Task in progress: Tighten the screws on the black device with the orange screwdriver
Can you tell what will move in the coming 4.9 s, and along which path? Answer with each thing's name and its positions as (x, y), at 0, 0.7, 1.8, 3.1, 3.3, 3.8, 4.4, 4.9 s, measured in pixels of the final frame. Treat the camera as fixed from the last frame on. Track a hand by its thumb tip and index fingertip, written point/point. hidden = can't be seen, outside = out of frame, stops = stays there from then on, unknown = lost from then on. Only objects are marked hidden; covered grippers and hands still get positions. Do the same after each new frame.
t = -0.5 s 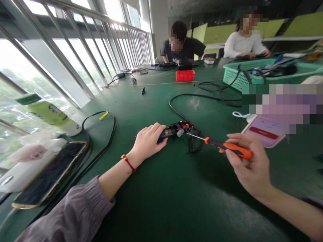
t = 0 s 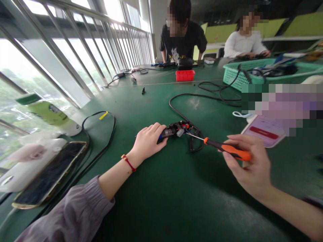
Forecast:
right hand: (223, 152)/(227, 141) (223, 151)/(227, 140) (220, 153)/(222, 142) (221, 149)/(222, 140) (223, 149)/(229, 138) (222, 154)/(225, 143) (219, 152)/(220, 147) (220, 152)/(224, 142)

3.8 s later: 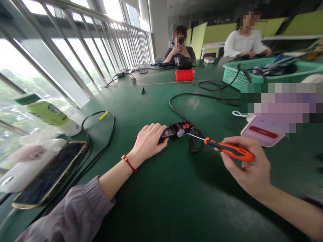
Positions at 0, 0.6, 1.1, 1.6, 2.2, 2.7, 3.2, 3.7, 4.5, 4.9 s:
right hand: (221, 153)/(225, 143) (219, 152)/(219, 146) (220, 151)/(224, 142) (220, 153)/(225, 142) (217, 155)/(218, 146) (217, 154)/(218, 146) (218, 153)/(220, 144) (218, 153)/(221, 143) stops

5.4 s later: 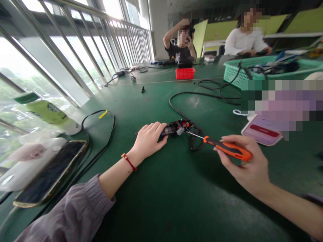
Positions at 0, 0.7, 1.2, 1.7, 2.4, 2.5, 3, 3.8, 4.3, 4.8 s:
right hand: (218, 152)/(222, 142) (217, 152)/(218, 145) (220, 151)/(220, 148) (219, 152)/(218, 149) (218, 153)/(219, 143) stops

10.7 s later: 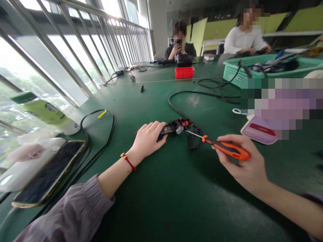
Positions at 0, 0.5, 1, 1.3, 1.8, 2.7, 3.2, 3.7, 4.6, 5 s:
orange and black screwdriver: (221, 146) (220, 151) (200, 166) (199, 167) (199, 167) (209, 142) (212, 140) (215, 143) (210, 153) (213, 148)
black corded device with blue band: (164, 130) (164, 131) (154, 133) (110, 133) (102, 132) (167, 121) (168, 121) (168, 121) (162, 123) (164, 123)
left hand: (166, 135)/(166, 126) (166, 135)/(166, 126) (155, 138)/(152, 127) (115, 138)/(110, 128) (107, 134)/(106, 126) (161, 122)/(161, 114) (136, 139)/(140, 137) (175, 142)/(175, 143) (176, 126)/(180, 123) (172, 139)/(172, 137)
right hand: (216, 152)/(219, 141) (213, 156)/(212, 148) (205, 177)/(193, 172) (205, 178)/(192, 173) (205, 177)/(193, 172) (209, 153)/(203, 142) (210, 149)/(206, 139) (216, 149)/(208, 145) (212, 162)/(203, 157) (216, 156)/(213, 148)

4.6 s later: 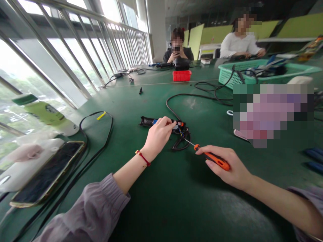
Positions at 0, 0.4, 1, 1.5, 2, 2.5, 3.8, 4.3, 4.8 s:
orange and black screwdriver: (204, 153) (206, 148) (206, 149) (206, 149) (205, 149) (205, 149) (206, 145) stops
left hand: (173, 127)/(176, 124) (169, 140)/(169, 138) (170, 139)/(173, 138) (179, 130)/(178, 129) (178, 127)/(177, 128) (178, 129)/(177, 129) (81, 146)/(75, 145) unknown
right hand: (206, 160)/(198, 156) (210, 155)/(206, 147) (208, 158)/(206, 150) (208, 157)/(206, 150) (208, 157)/(205, 150) (209, 157)/(206, 151) (209, 152)/(206, 145) stops

